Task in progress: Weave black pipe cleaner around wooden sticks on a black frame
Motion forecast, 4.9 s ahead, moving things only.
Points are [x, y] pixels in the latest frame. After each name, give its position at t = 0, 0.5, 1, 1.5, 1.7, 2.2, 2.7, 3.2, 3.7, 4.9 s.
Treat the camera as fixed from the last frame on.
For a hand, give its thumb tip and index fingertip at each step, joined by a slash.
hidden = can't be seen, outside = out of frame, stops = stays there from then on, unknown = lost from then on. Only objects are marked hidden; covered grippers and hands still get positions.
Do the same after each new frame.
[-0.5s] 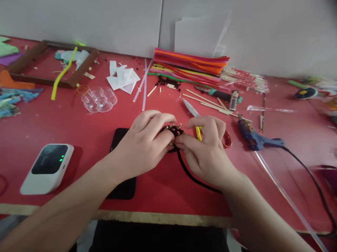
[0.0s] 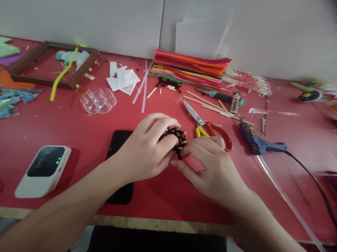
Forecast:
black pipe cleaner: [194, 171] [198, 161] [195, 156] [198, 159] [200, 158] [196, 159] [197, 153] [200, 151] [200, 149] [199, 152]
left hand: [170, 149]/[174, 145] [177, 148]/[182, 142] [175, 144]/[177, 144] [174, 147]/[175, 144] [171, 143]/[171, 142] [171, 148]/[173, 145] [172, 139]/[171, 142] [172, 140]/[174, 143] [170, 139]/[171, 141] [170, 143]/[171, 143]
right hand: [174, 159]/[185, 161] [187, 151]/[179, 154] [187, 152]/[178, 152] [186, 151]/[179, 151] [186, 150]/[180, 148] [184, 148]/[178, 148] [184, 146]/[181, 143] [189, 144]/[186, 147] [187, 144]/[183, 146] [185, 144]/[177, 143]

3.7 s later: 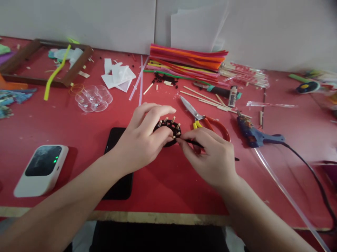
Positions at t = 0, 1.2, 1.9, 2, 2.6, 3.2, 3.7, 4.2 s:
right hand: [183, 139]/[180, 141] [181, 139]/[174, 138] [179, 143]/[174, 141] [182, 142]/[177, 142] [184, 141]/[175, 144] [182, 134]/[185, 136] [172, 135]/[174, 142] [184, 135]/[182, 139]

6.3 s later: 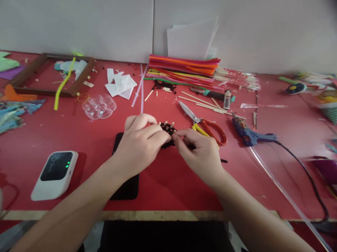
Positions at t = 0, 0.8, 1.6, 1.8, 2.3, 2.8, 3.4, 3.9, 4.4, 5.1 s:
black round frame with wooden sticks: [167, 134] [164, 135] [164, 135] [164, 135] [168, 133] [171, 147] [172, 150] [175, 149] [175, 148] [174, 146]
black pipe cleaner: [191, 146] [225, 161] [225, 161] [225, 161] [199, 145] [214, 128] [205, 128] [201, 116] [199, 116] [193, 116]
left hand: [166, 134]/[167, 140] [151, 121]/[160, 115] [145, 113]/[144, 130] [160, 118]/[147, 89] [169, 146]/[163, 110] [176, 153]/[172, 129] [182, 154]/[178, 134] [173, 143]/[181, 136] [173, 145]/[181, 134] [177, 148]/[179, 131]
right hand: [177, 136]/[172, 140] [183, 134]/[178, 135] [194, 133]/[189, 130] [181, 141]/[178, 136] [186, 139]/[183, 140] [192, 153]/[192, 154] [191, 151]/[193, 151] [186, 146]/[187, 149] [183, 147]/[181, 149] [187, 148]/[187, 147]

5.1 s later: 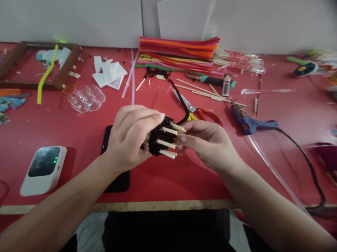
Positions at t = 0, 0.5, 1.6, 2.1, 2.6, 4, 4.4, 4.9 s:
black round frame with wooden sticks: [163, 137] [165, 144] [166, 152] [154, 124] [158, 126] [162, 138] [165, 135] [167, 140]
black pipe cleaner: [183, 103] [205, 104] [220, 98] [190, 111] [179, 132] [190, 137] [188, 138] [179, 145]
left hand: [167, 139]/[167, 120] [170, 145]/[171, 131] [166, 145]/[171, 141] [164, 139]/[157, 114] [164, 141]/[161, 108] [167, 139]/[174, 119] [164, 137]/[163, 137] [164, 138]/[169, 143]
right hand: [176, 138]/[177, 138] [171, 144]/[176, 142] [168, 150]/[182, 151] [183, 135]/[185, 134] [171, 135]/[171, 130] [178, 135]/[178, 140] [176, 136]/[177, 141] [177, 136]/[175, 134]

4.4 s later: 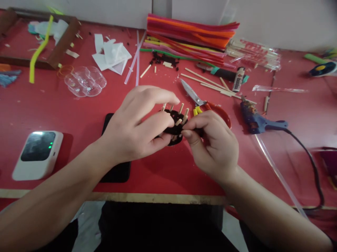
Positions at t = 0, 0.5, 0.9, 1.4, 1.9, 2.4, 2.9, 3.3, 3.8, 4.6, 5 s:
black round frame with wooden sticks: [173, 126] [174, 132] [176, 133] [173, 132] [174, 132] [174, 132] [174, 125] [173, 126] [171, 126] [174, 120] [175, 113]
black pipe cleaner: [199, 132] [187, 139] [203, 140] hidden hidden hidden [185, 124] [191, 133] stops
left hand: [171, 129]/[170, 128] [170, 130]/[176, 136] [174, 140]/[175, 138] [176, 135]/[171, 138] [176, 130]/[184, 133] [177, 133]/[178, 133] [174, 125]/[170, 122] [170, 125]/[163, 128] [169, 132]/[180, 117] [175, 130]/[177, 130] [170, 124]/[176, 127]
right hand: [184, 128]/[185, 134] [185, 128]/[183, 126] [181, 131]/[177, 135] [181, 127]/[178, 130] [185, 124]/[180, 128] [184, 124]/[180, 128] [185, 126]/[182, 124] [182, 131]/[176, 130] [182, 129]/[176, 125] [182, 130]/[177, 131] [182, 129]/[176, 130]

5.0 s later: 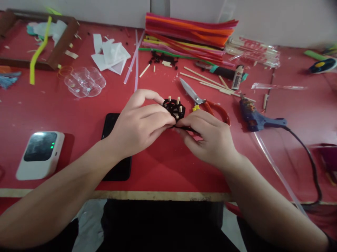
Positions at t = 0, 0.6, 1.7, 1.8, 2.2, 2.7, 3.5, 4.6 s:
black round frame with wooden sticks: [173, 112] [171, 116] [171, 116] [170, 115] [169, 116] [165, 116] [161, 108] [163, 110]
black pipe cleaner: [191, 130] [194, 132] [197, 124] [200, 126] [209, 143] [206, 136] [190, 123] hidden
blue hot glue gun: [257, 120] [257, 120] [257, 120] [257, 120] [257, 120] [264, 117] [239, 133] [223, 139]
left hand: [169, 123]/[175, 126] [167, 125]/[170, 129] [169, 125]/[170, 129] [169, 125]/[171, 125] [169, 124]/[171, 125] [170, 135]/[164, 88] [167, 122]/[158, 94] [164, 124]/[159, 95]
right hand: [181, 128]/[175, 128] [177, 131]/[177, 126] [182, 122]/[183, 123] [183, 123]/[183, 125] [226, 127]/[219, 125] [266, 127]/[265, 115] [214, 138]/[216, 133] [215, 143]/[221, 144]

